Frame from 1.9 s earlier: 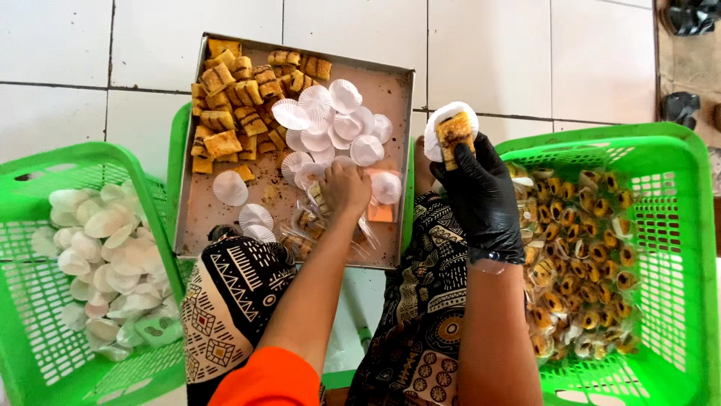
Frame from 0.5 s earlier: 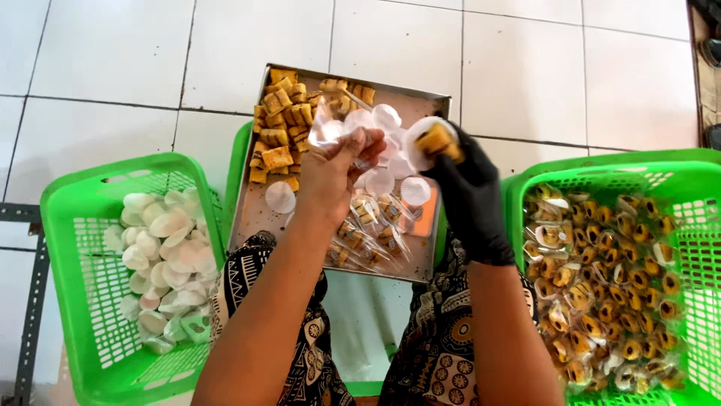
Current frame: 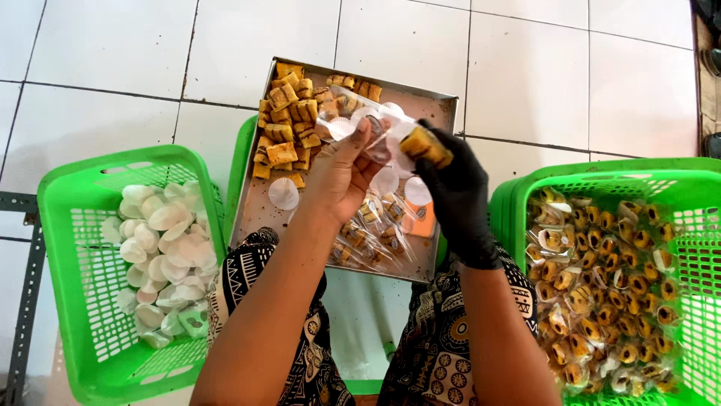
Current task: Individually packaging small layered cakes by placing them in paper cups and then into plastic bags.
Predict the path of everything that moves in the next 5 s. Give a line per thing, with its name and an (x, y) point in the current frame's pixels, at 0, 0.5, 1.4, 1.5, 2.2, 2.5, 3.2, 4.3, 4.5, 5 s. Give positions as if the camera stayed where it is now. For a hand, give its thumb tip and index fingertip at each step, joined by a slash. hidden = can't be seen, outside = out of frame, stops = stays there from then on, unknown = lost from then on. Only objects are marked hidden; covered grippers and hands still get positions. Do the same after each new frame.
small layered cake: (425, 147) (388, 150) (331, 205) (328, 204) (309, 199) (309, 199) (309, 199) hidden hidden hidden
white paper cup: (404, 142) (386, 139) (366, 202) hidden hidden hidden hidden hidden hidden hidden
clear plastic bag: (357, 115) (351, 129) (331, 204) (329, 203) (312, 199) (312, 199) (312, 199) hidden hidden hidden
small layered cake: hidden hidden hidden hidden hidden hidden hidden (471, 188) (502, 178) (524, 175)
white paper cup: (284, 194) (284, 194) (284, 194) (284, 194) hidden hidden hidden (473, 182) (503, 171) (524, 171)
left hand: (365, 124)/(377, 127) (378, 135)/(382, 139) (261, 99)/(273, 120) (247, 96)/(263, 115) (242, 100)/(259, 116) (234, 100)/(255, 114) (246, 103)/(265, 120) (435, 166)/(435, 178) (415, 193)/(413, 192) (407, 200)/(398, 195)
right hand: (410, 159)/(428, 129) (411, 164)/(417, 135) (366, 227)/(374, 222) (333, 202)/(341, 189) (309, 189)/(306, 170) (310, 181)/(313, 169) (258, 194)/(269, 165) (464, 199)/(477, 178) (491, 182)/(507, 160) (512, 177)/(531, 156)

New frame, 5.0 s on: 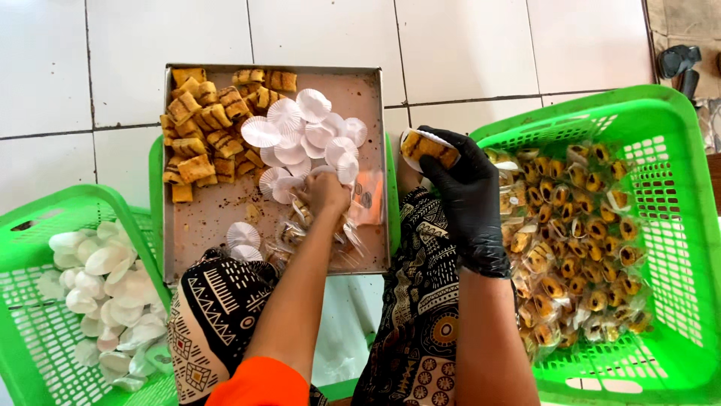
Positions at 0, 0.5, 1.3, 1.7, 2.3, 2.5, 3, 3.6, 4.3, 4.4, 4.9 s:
small layered cake: (429, 149) (380, 157) (314, 150) (315, 153) (308, 167) (315, 157) (261, 182) (220, 210) (176, 239) (176, 239) hidden
white paper cup: (424, 147) (372, 159) (224, 181) (217, 184) (236, 189) (241, 175) (159, 210) hidden hidden hidden hidden
clear plastic bag: (327, 203) (337, 147) (257, 140) (259, 146) (264, 141) (282, 143) (274, 186) (254, 235) (254, 235) (254, 235) hidden
small layered cake: hidden hidden hidden hidden hidden hidden hidden hidden (252, 175) (286, 166) (361, 167)
left hand: (348, 190)/(339, 186) (342, 150)/(336, 148) (261, 132)/(289, 135) (251, 136)/(278, 134) (266, 140)/(290, 148) (306, 153)/(310, 151) (310, 208)/(317, 239) (102, 123)/(129, 138) (92, 120)/(120, 123) (92, 120)/(118, 122) (146, 120)/(167, 126)
right hand: (417, 155)/(432, 127) (375, 159)/(384, 130) (332, 157)/(343, 126) (326, 157)/(335, 131) (311, 177)/(320, 144) (321, 164)/(334, 134) (307, 194)/(297, 170) (247, 202)/(258, 193) (253, 169)/(248, 160) (290, 164)/(287, 150) (356, 173)/(369, 164)

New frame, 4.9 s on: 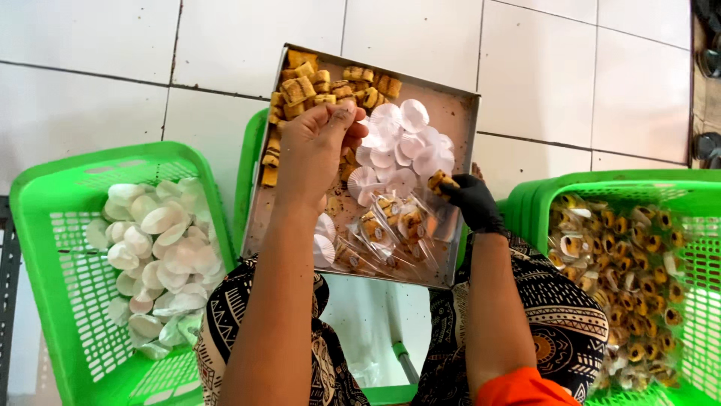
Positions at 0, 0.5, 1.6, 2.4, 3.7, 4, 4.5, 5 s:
small layered cake: (440, 182) (487, 200) (592, 179) (545, 181) (549, 174) (524, 176) (480, 187) (416, 190)
white paper cup: (442, 180) (454, 187) (523, 170) (501, 162) (513, 157) (484, 166) (464, 172) (406, 181)
clear plastic bag: hidden hidden (406, 214) (472, 162) (427, 149) (430, 148) (445, 162) (415, 194)
left hand: (352, 105)/(364, 114) (498, 152)/(494, 170) (415, 194)/(414, 201) (465, 161)/(473, 159) (420, 136)/(425, 135) (422, 140)/(425, 139) (450, 159)/(446, 162) (448, 206)/(440, 238)
right hand: (437, 186)/(447, 179) (472, 205)/(475, 167) (551, 187)/(557, 154) (517, 179)/(527, 151) (511, 172)/(533, 144) (488, 173)/(509, 144) (484, 174)/(478, 146) (428, 189)/(421, 172)

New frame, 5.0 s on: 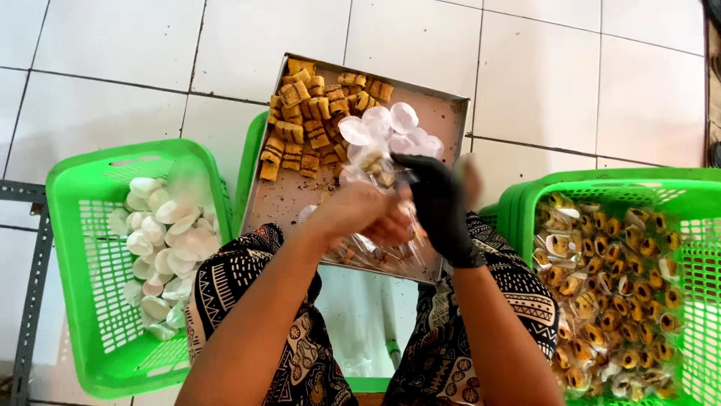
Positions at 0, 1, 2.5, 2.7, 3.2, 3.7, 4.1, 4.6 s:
small layered cake: (381, 170) (329, 197) hidden hidden hidden hidden hidden hidden
white paper cup: (375, 165) (326, 194) hidden hidden hidden hidden hidden hidden
clear plastic bag: (380, 175) (327, 197) hidden hidden hidden hidden hidden hidden
small layered cake: hidden hidden (429, 171) (448, 176) (526, 171) (519, 168) (470, 171) (434, 164)
white paper cup: hidden hidden (412, 162) (437, 164) (505, 161) (502, 159) (462, 163) (423, 157)
clear plastic bag: hidden hidden hidden hidden hidden (411, 205) (452, 128) (401, 127)
left hand: (414, 188)/(411, 220) (288, 107)/(305, 126) (406, 180)/(423, 159) (427, 180)/(433, 186) (406, 184)/(401, 196) (408, 188)/(408, 191) (429, 151)/(434, 156) (404, 151)/(413, 152)
right hand: (403, 176)/(394, 158) (290, 178)/(297, 165) (422, 186)/(426, 168) (450, 184)/(458, 177) (531, 176)/(531, 153) (530, 173)/(516, 147) (471, 175)/(475, 153) (413, 174)/(419, 141)

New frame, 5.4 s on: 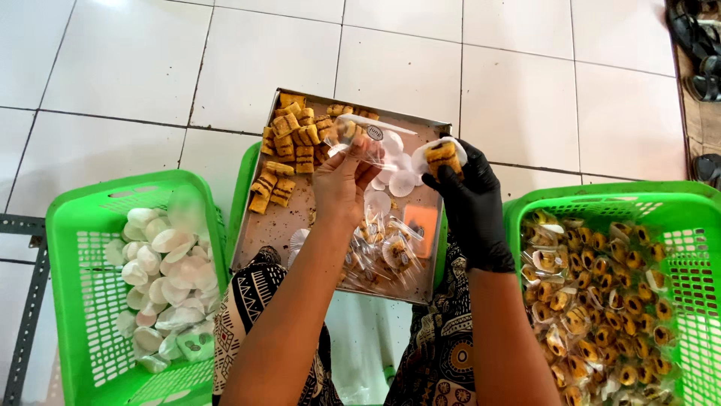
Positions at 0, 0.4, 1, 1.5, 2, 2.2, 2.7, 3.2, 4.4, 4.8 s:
small layered cake: (443, 159) (437, 159) (413, 170) (393, 170) (369, 174) (369, 173) (349, 231) hidden hidden hidden
white paper cup: (435, 156) (426, 154) (404, 170) (385, 166) (362, 170) (362, 169) (351, 220) hidden hidden hidden
clear plastic bag: (360, 138) (378, 141) (376, 136) (360, 147) (355, 168) (360, 175) (345, 229) hidden hidden hidden
small layered cake: hidden hidden hidden hidden hidden hidden hidden hidden (297, 262) (368, 150)
left hand: (360, 141)/(365, 146) (368, 142)/(377, 145) (363, 143)/(373, 144) (367, 152)/(366, 158) (382, 189)/(375, 205) (372, 178)/(383, 219) (219, 120)/(253, 121) (157, 122)/(185, 117) (177, 123)/(200, 122) (194, 122)/(215, 121)
right hand: (441, 164)/(449, 141) (425, 167)/(440, 140) (417, 171)/(425, 160) (408, 179)/(411, 167) (371, 199)/(379, 163) (378, 189)/(385, 166) (358, 230)/(352, 221) (283, 201)/(286, 186) (293, 264)/(290, 257) (376, 156)/(372, 161)

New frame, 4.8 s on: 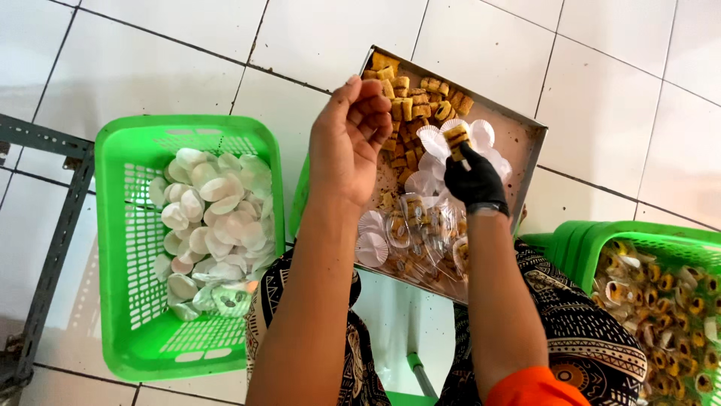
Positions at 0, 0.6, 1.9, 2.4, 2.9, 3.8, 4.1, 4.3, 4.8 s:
small layered cake: (456, 136) (443, 153) (636, 233) (649, 233) (619, 244) (592, 229) (583, 216) (569, 220) (498, 202)
white paper cup: (455, 131) (442, 145) (636, 222) (647, 222) (610, 231) (594, 215) (585, 205) (569, 208) (496, 195)
clear plastic bag: hidden hidden hidden (479, 231) (574, 190) (543, 196) (554, 196) (556, 202) (508, 214)
left hand: (352, 84)/(374, 88) (382, 99)/(400, 108) (486, 217)/(469, 213) (489, 211)/(482, 213) (571, 205)/(572, 205) (541, 191)/(548, 198) (555, 201)/(551, 198) (553, 205)/(547, 205) (559, 264)/(530, 282)
right hand: (466, 146)/(455, 149) (454, 159)/(447, 164) (638, 239)/(652, 215) (646, 238)/(659, 210) (618, 247)/(626, 214) (591, 235)/(608, 207) (588, 226)/(605, 192) (576, 241)/(593, 201) (499, 225)/(507, 206)

